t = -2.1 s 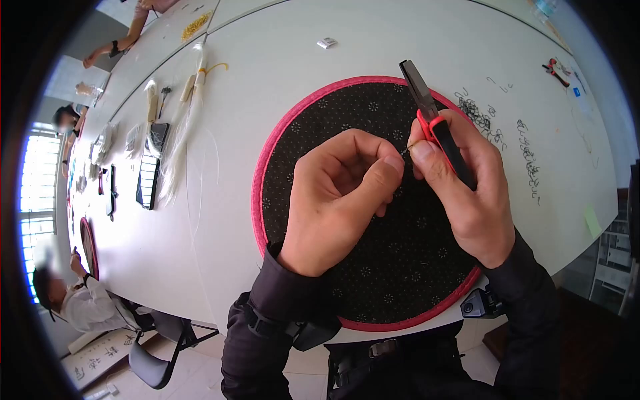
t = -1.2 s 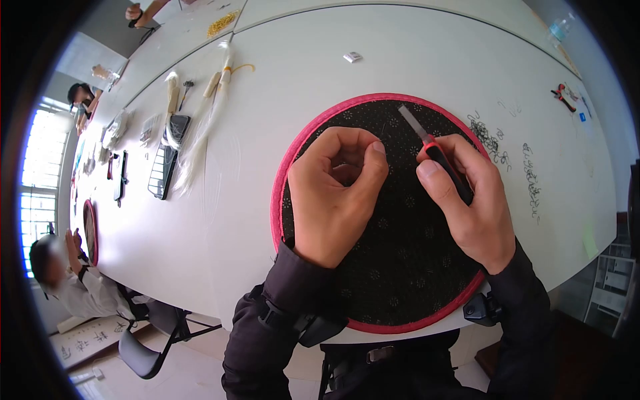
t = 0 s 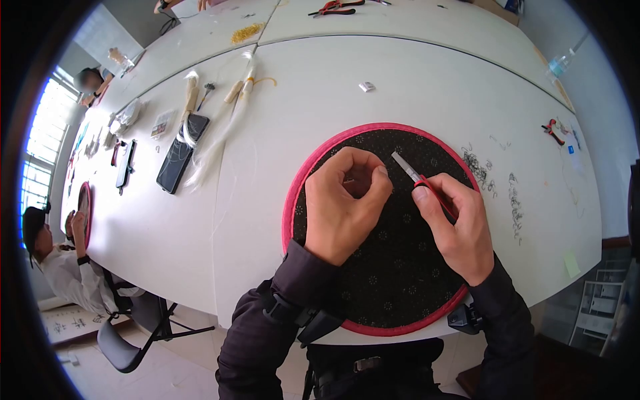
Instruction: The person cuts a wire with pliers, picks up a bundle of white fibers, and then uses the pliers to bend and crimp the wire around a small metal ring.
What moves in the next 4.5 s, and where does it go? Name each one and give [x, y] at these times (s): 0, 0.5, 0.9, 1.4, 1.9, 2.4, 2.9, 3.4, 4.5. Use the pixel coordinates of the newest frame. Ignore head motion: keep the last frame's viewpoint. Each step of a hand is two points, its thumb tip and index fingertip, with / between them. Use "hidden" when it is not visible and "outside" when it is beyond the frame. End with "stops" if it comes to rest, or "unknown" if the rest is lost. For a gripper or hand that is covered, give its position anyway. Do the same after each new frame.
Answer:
red-handled flat-nose pliers: [423, 184] [437, 174] [442, 170] [430, 176] [390, 237] stops
thin clear line with small metal hook: [385, 168] [418, 187] [420, 189] [417, 187] [351, 138] [424, 202] [478, 195] [501, 201] [442, 218]
left hand: [381, 169]/[378, 170] [412, 191]/[409, 186] [410, 199]/[404, 197] [407, 190]/[402, 182] [348, 138]/[354, 144] [419, 205]/[417, 200] [414, 202]/[417, 195] [410, 193]/[411, 188] [428, 229]/[436, 217]
right hand: [417, 192]/[421, 198] [429, 184]/[425, 191] [433, 178]/[431, 189] [425, 186]/[426, 186] [398, 259]/[400, 223] [432, 211]/[441, 199] [529, 200]/[525, 202] [609, 224]/[601, 222] [453, 229]/[463, 231]

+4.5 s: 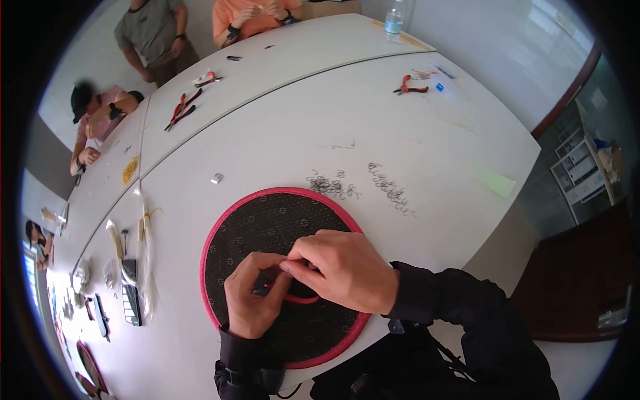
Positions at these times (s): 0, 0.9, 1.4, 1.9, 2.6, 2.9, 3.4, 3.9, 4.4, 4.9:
thin clear line with small metal hook: [282, 261] [262, 259] [257, 237] [267, 213] hidden hidden hidden hidden hidden hidden
left hand: [286, 272]/[281, 261] [233, 254]/[236, 256] [202, 249]/[210, 251] [195, 249]/[202, 249] unknown
right hand: [289, 266]/[302, 262] [296, 263]/[302, 261] [367, 211]/[371, 213] [472, 132]/[472, 137] unknown

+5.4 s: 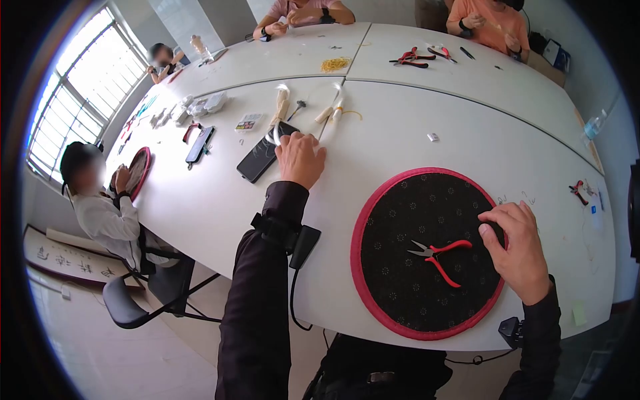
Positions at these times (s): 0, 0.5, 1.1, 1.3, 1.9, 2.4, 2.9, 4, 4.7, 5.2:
white fiber bundle with yellow rubber band: [322, 146] [353, 170] [353, 175] [353, 175] [353, 175] [353, 175] [353, 175] [325, 150] [321, 154] [321, 154]
white fiber bundle with beige tape wrap: [324, 115] [324, 115] [324, 115] [324, 115] [338, 62] [459, 209] [475, 226] [554, 224] [567, 258] [568, 258]
loose clear fiber strand: hidden hidden hidden hidden hidden hidden hidden hidden [468, 178] [440, 172]
left hand: [320, 151]/[314, 143] [350, 175]/[345, 171] [299, 127]/[295, 120] [315, 118]/[309, 113] [341, 72]/[343, 76] [450, 234]/[452, 211] [376, 162]/[374, 139] [324, 164]/[332, 145] [461, 182]/[462, 174] [405, 156]/[403, 164]
right hand: [489, 227]/[489, 219] [467, 235]/[468, 230] [457, 243]/[457, 238] [455, 245]/[453, 241] [473, 227]/[468, 228] [476, 213]/[457, 210] [488, 213]/[471, 217] [567, 210]/[551, 217] [578, 245]/[562, 263] [577, 238]/[565, 261]

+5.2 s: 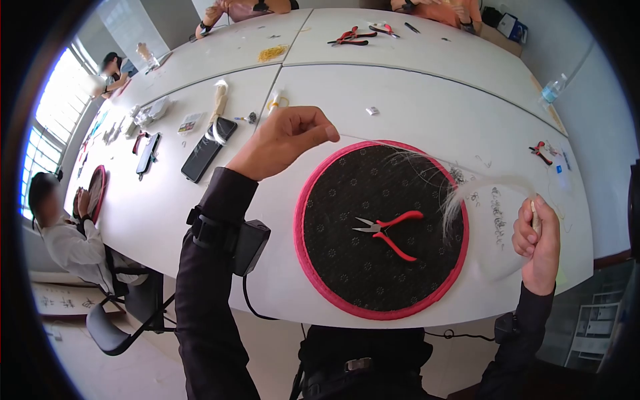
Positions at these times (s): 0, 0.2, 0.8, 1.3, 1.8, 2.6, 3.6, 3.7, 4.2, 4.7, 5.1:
white fiber bundle with beige tape wrap: [535, 217] [530, 220] [503, 223] [532, 220] [582, 157] [239, 84] [238, 137] stops
loose clear fiber strand: [370, 141] [358, 135] [358, 146] hidden hidden hidden [182, 115] [204, 94] [336, 20] [424, 3] hidden
left hand: [332, 130]/[333, 139] [311, 122]/[307, 131] [245, 107]/[245, 118] [169, 132]/[173, 139] [118, 120]/[132, 116] unknown
right hand: [541, 195]/[532, 221] [533, 202]/[525, 225] [501, 215]/[498, 235] [537, 204]/[531, 222] [596, 151]/[583, 159] [212, 75]/[214, 79] [213, 93]/[227, 131] [288, 59]/[294, 91] [472, 36]/[466, 27] [489, 27]/[480, 42] [501, 55]/[503, 61]

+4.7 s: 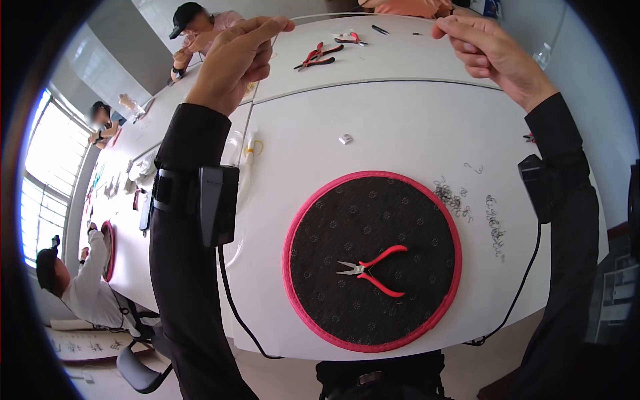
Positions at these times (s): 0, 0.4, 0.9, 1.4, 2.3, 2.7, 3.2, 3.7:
loose clear fiber strand: [360, 14] hidden hidden hidden [429, 109] [434, 103] [446, 98] hidden
left hand: [284, 20]/[293, 32] [334, 61]/[336, 72] [335, 107]/[334, 114] [323, 100]/[326, 95] [392, 118]/[397, 115] [392, 121]/[395, 115] [418, 130]/[432, 119] [448, 124]/[455, 108]
right hand: [444, 20]/[439, 41] [472, 44]/[477, 50] [485, 103]/[490, 104] [496, 110]/[499, 111] [448, 131]/[458, 132] [454, 124]/[458, 130] [459, 136]/[468, 139] [461, 121]/[466, 130]

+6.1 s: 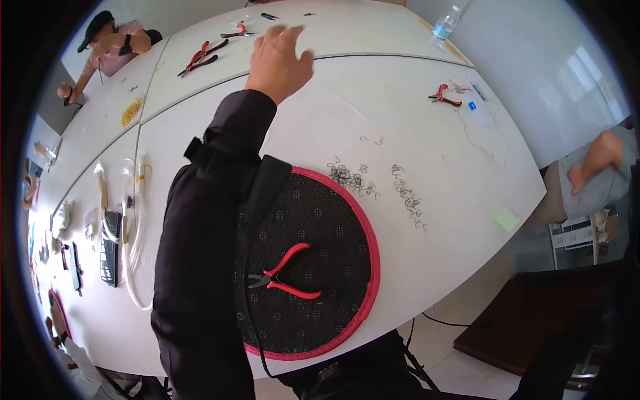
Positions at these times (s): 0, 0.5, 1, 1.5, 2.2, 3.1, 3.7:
loose clear fiber strand: hidden hidden [266, 243] [310, 276] [333, 290] hidden hidden

